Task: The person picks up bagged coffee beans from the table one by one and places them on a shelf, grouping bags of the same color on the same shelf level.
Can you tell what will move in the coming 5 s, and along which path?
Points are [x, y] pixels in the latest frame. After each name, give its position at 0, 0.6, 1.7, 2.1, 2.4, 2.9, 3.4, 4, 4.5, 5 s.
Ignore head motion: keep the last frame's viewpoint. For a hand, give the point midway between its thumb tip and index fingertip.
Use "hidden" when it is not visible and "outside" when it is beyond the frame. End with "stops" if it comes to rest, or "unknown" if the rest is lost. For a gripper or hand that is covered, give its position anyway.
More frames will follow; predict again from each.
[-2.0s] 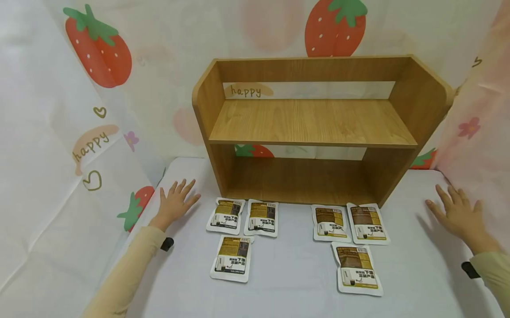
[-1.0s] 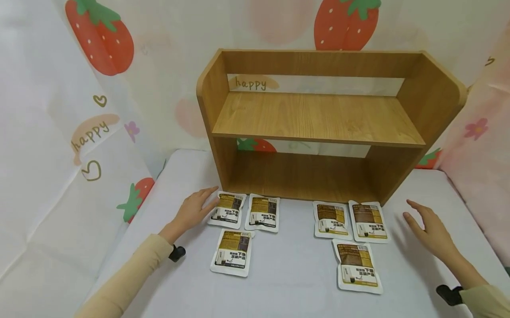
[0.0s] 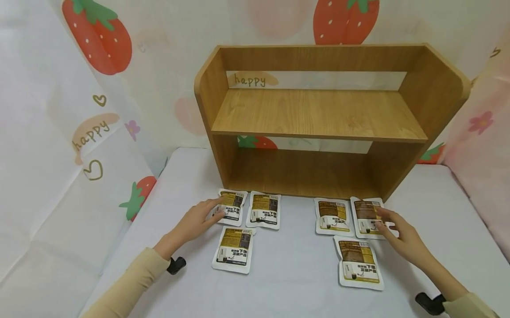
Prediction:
left hand: [225, 203] [242, 211] [276, 234] [292, 244] [304, 251] [318, 256] [327, 256] [335, 255] [337, 259] [337, 251]
right hand: [364, 213] [363, 222] [370, 242] [371, 245] [369, 247] [368, 249] [364, 252] [359, 254] [357, 256] [357, 248]

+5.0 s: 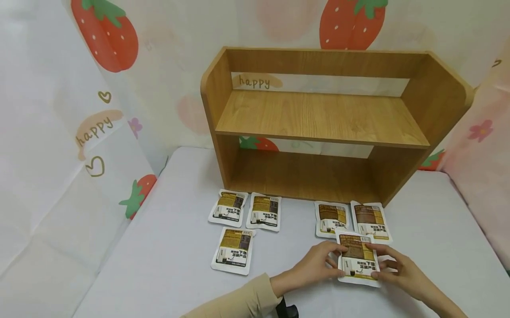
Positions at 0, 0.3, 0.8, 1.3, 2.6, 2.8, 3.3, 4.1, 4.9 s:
white and brown coffee bean bag: [358, 259] [358, 247] [358, 229] [361, 213] [377, 171] [379, 165] [385, 151] [387, 137] [388, 130]
left hand: [337, 255] [338, 245] [337, 230] [338, 215] [351, 177] [353, 172] [359, 160] [364, 150] [369, 141]
right hand: [357, 252] [358, 242] [361, 227] [365, 214] [382, 178] [384, 174] [389, 164] [390, 150] [390, 143]

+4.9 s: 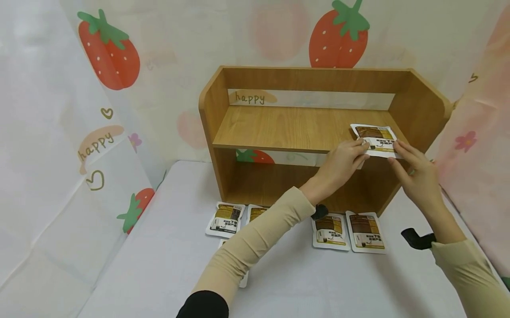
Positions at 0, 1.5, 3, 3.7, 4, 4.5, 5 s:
left hand: [358, 151] [354, 146] [349, 177] [346, 199] [347, 207] [348, 213] [348, 217]
right hand: [378, 152] [372, 144] [385, 169] [379, 188] [378, 194] [371, 207] [372, 215]

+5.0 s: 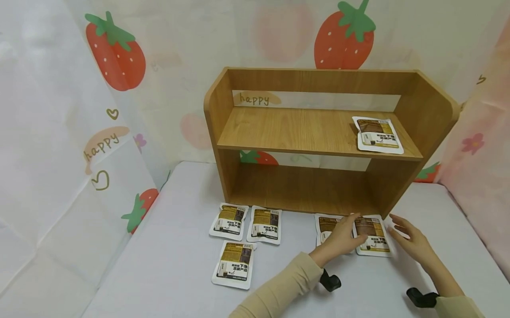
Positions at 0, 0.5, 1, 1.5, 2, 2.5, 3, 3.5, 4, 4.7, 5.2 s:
white and brown coffee bean bag: [372, 235] [372, 235] [373, 236] [372, 235] [363, 230] [356, 226] [348, 224] [340, 221] [333, 216] [323, 207] [320, 199]
left hand: [352, 220] [354, 223] [354, 224] [351, 226] [345, 221] [338, 220] [330, 219] [321, 217] [314, 213] [304, 205] [301, 199]
right hand: [377, 217] [376, 224] [372, 230] [371, 229] [365, 223] [358, 220] [350, 220] [342, 217] [336, 213] [327, 205] [324, 200]

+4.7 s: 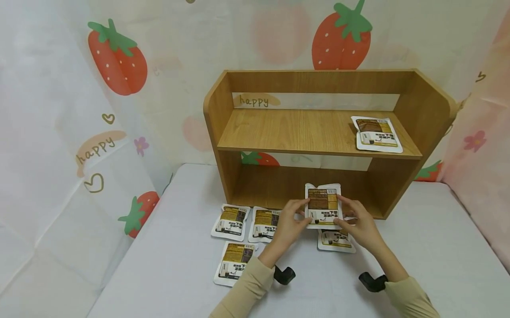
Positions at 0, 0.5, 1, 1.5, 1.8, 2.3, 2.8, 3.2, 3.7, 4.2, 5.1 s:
white and brown coffee bean bag: [324, 207] [320, 199] [317, 192] [317, 186] [318, 181] [319, 171] [322, 160] [321, 150] [318, 139] [318, 134] [318, 131]
left hand: [304, 205] [302, 199] [300, 193] [298, 189] [298, 186] [298, 176] [300, 168] [300, 160] [298, 150] [301, 145] [303, 144]
right hand: [327, 205] [324, 200] [323, 194] [322, 189] [323, 185] [325, 176] [328, 167] [327, 161] [324, 151] [323, 146] [320, 142]

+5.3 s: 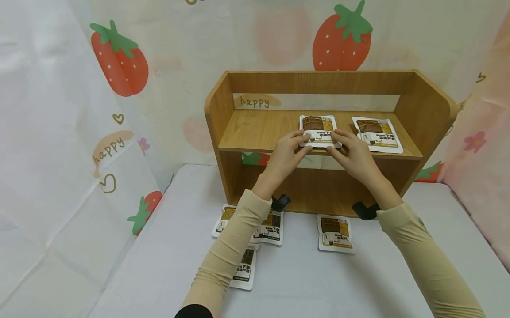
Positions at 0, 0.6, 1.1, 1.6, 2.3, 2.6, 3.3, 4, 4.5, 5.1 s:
left hand: [304, 142] [304, 142] [303, 143] [302, 143] [307, 149] [308, 156] [307, 173] [310, 188] [313, 199] [317, 206]
right hand: [321, 142] [321, 141] [320, 142] [320, 142] [321, 148] [325, 152] [333, 167] [337, 182] [337, 194] [338, 207]

